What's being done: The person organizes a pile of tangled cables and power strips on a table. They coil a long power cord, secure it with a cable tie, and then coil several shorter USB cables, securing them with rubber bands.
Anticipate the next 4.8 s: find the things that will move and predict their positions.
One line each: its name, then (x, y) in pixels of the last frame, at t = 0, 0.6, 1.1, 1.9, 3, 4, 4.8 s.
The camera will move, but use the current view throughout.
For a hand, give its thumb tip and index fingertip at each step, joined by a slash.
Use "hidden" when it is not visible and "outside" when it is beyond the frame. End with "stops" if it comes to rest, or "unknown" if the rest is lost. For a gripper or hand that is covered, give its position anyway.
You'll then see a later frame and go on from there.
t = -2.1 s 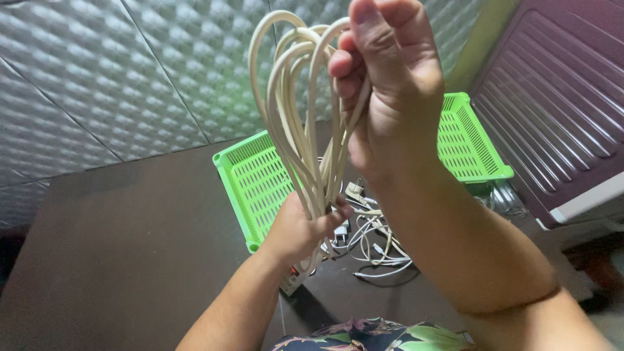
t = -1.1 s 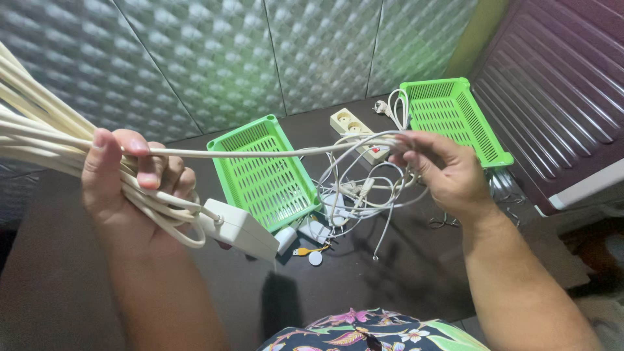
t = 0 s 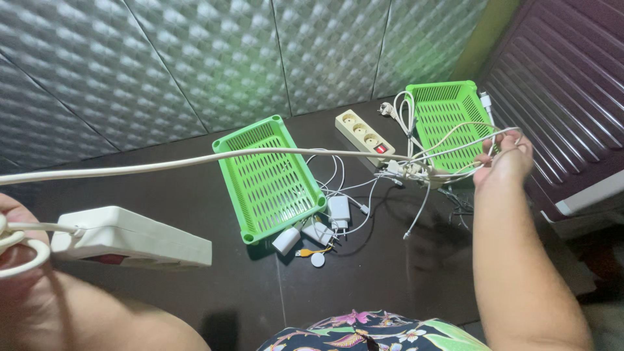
white power strip with long cord: (112, 239) (151, 186) (192, 145) (193, 190) (220, 198) (322, 197) (259, 171)
tangle of thin white cables: (444, 156) (374, 206) (376, 242) (391, 196) (401, 221) stops
left hand: outside outside/(7, 197) outside/(40, 132) outside/(44, 124) (162, 125)/(227, 162) (340, 251)/(355, 204) (288, 191)/(285, 188)
right hand: (514, 134)/(509, 132) (417, 211)/(396, 205) (352, 235)/(351, 225) (378, 162)/(380, 161) (470, 142)/(441, 123) (347, 199)/(368, 167) (400, 77)/(402, 72)

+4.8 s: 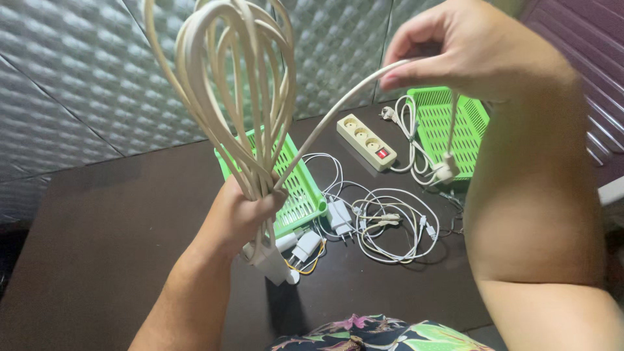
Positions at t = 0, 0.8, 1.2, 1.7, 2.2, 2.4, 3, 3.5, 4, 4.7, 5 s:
white power strip with long cord: (253, 175) (306, 177) (277, 172) (302, 169) (285, 190) (282, 185) (271, 183) (287, 180) (287, 196) (299, 205) (295, 204)
dark grey cable tie: hidden hidden hidden hidden hidden hidden hidden hidden hidden (466, 178) (476, 147)
left hand: (284, 195)/(281, 192) (346, 215)/(338, 202) (316, 201)/(320, 187) (262, 191)/(287, 136) (284, 141)/(287, 77) (281, 120)/(272, 74) (209, 83)/(199, 61) (314, 188)/(314, 185) (309, 204)/(310, 198) (318, 214)/(318, 209) (316, 214)/(315, 207)
right hand: (390, 80)/(393, 75) (363, 1)/outside (285, 201)/(294, 90) (287, 185)/(278, 165) (273, 228)/(264, 220) (270, 224)/(261, 212) (295, 246)/(285, 232) (301, 243)/(297, 230) (486, 196)/(507, 192) (466, 187)/(472, 176) (489, 157)/(483, 155)

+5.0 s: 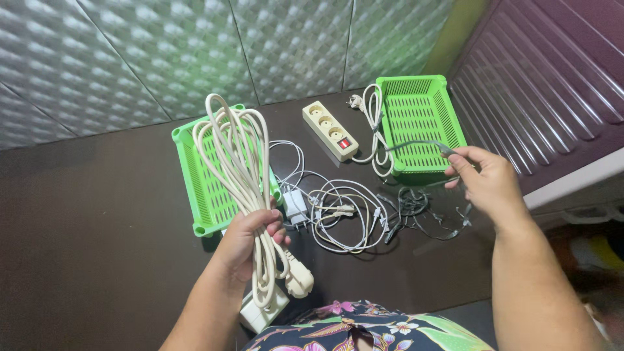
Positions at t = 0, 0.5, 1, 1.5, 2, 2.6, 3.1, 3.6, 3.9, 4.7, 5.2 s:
white power strip with long cord: (253, 203) (286, 192) (238, 191) (280, 204) (290, 207) (299, 212) (301, 212) (303, 217) (304, 218) (303, 188) (298, 196)
dark grey cable tie: (441, 148) (325, 197) (290, 209) (337, 277) (330, 210) (442, 90) (265, 226) (294, 219) (307, 223) (298, 185) (298, 192)
left hand: (276, 213)/(275, 206) (307, 205)/(308, 196) (264, 194)/(259, 189) (303, 218)/(302, 212) (309, 227)/(313, 218) (318, 224)/(312, 229) (323, 224)/(320, 234) (284, 203)/(313, 229) (280, 202)/(321, 225) (288, 176)/(313, 199) (278, 187)/(313, 201)
right hand: (453, 160)/(447, 156) (352, 210)/(349, 215) (398, 198)/(399, 186) (338, 217)/(329, 212) (355, 214)/(352, 216) (453, 147)/(456, 138) (325, 224)/(313, 207) (346, 231)/(333, 218) (350, 214)/(343, 209) (309, 189)/(310, 184) (310, 195)/(310, 195)

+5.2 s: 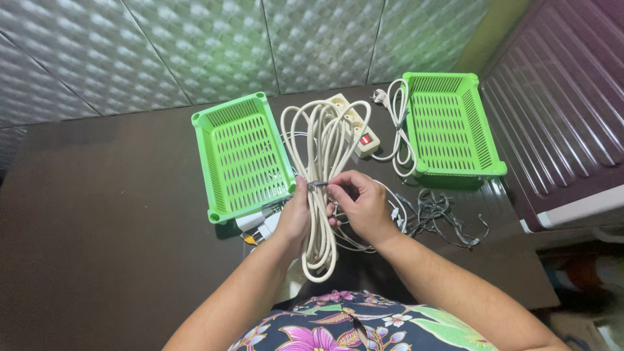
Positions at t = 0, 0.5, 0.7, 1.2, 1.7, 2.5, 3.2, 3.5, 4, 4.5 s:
white power strip with long cord: (318, 187) (319, 194) (320, 197) (375, 235) (374, 245) (329, 258) (331, 206) (347, 215) (355, 246) (360, 264)
dark grey cable tie: (318, 183) (316, 193) (316, 195) (348, 227) (349, 237) (328, 214) (329, 214) (334, 228) (332, 245) (338, 257)
left hand: (298, 177)/(332, 194) (301, 180)/(335, 205) (302, 180)/(335, 201) (364, 232)/(344, 255) (370, 249)/(359, 248) (346, 220)/(345, 222) (319, 199)/(329, 211) (331, 217)/(333, 225) (329, 225)/(340, 233) (334, 239)/(346, 245)
right hand: (331, 187)/(330, 187) (345, 199)/(342, 198) (353, 204)/(349, 205) (369, 205)/(374, 205) (382, 216)/(383, 216) (341, 211)/(346, 205) (360, 230)/(361, 227) (359, 225)/(355, 224) (357, 223)/(347, 225) (357, 239)/(351, 230)

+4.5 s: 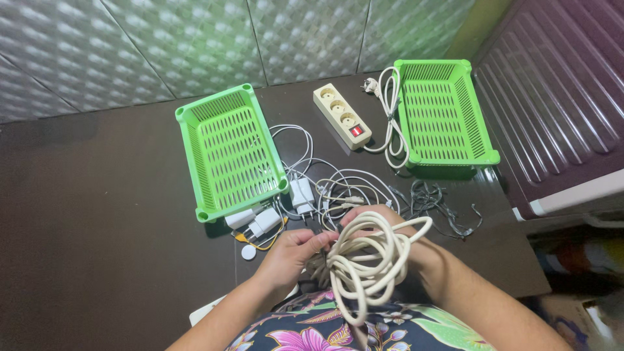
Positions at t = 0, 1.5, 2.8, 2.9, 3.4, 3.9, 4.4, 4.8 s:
white power strip with long cord: (351, 261) (352, 279) (348, 246) (348, 245) (341, 234) (337, 238) (339, 228) (238, 173)
dark grey cable tie: (329, 255) (327, 266) (327, 239) (325, 238) (319, 235) (311, 236) (311, 237) (292, 220)
left hand: (325, 237)/(336, 242) (328, 245)/(326, 248) (325, 230)/(325, 224) (323, 228)/(322, 223) (314, 226)/(306, 225) (303, 232)/(295, 232) (324, 244)/(325, 212) (246, 182)/(263, 162)
right hand: (348, 237)/(342, 227) (342, 251)/(345, 245) (333, 223)/(327, 221) (332, 221)/(327, 221) (343, 211)/(335, 211) (352, 218)/(337, 219) (358, 224)/(343, 217) (317, 261)/(304, 273)

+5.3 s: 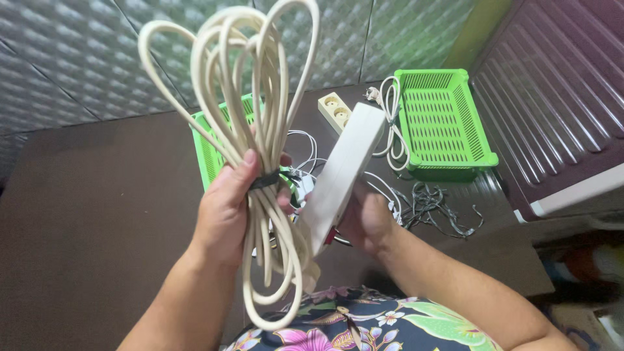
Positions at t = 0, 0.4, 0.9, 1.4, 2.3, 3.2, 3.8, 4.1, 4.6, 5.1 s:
white power strip with long cord: (273, 185) (339, 175) (312, 186) (312, 189) (338, 107) (333, 104) (340, 102) (335, 108) (335, 114) (337, 118)
dark grey cable tie: (265, 180) (278, 179) hidden hidden hidden hidden (321, 122) (322, 123) (320, 124) (316, 121)
cream power strip with short cord: (336, 113) (336, 113) (336, 113) (336, 113) (368, 89) (362, 109) stops
tangle of thin white cables: (385, 195) (385, 195) (385, 195) (385, 195) (385, 195) (385, 195) (385, 195) (385, 195) (385, 195) (355, 206)
left hand: (243, 153)/(283, 161) (266, 157)/(292, 165) (292, 181)/(317, 167) (309, 180)/(314, 172) (331, 99)/(341, 106) (316, 94)/(332, 103) (327, 134)/(306, 106) (324, 132)/(309, 107) (329, 130)/(309, 114) (292, 185)/(283, 157)
right hand: (349, 169)/(316, 180) (375, 153)/(370, 134) (337, 159)/(335, 138) (324, 158)/(316, 141) (361, 136)/(368, 104) (333, 140)/(343, 103) (337, 133)/(344, 106) (334, 140)/(342, 105) (333, 151)/(345, 119) (344, 189)/(354, 186)

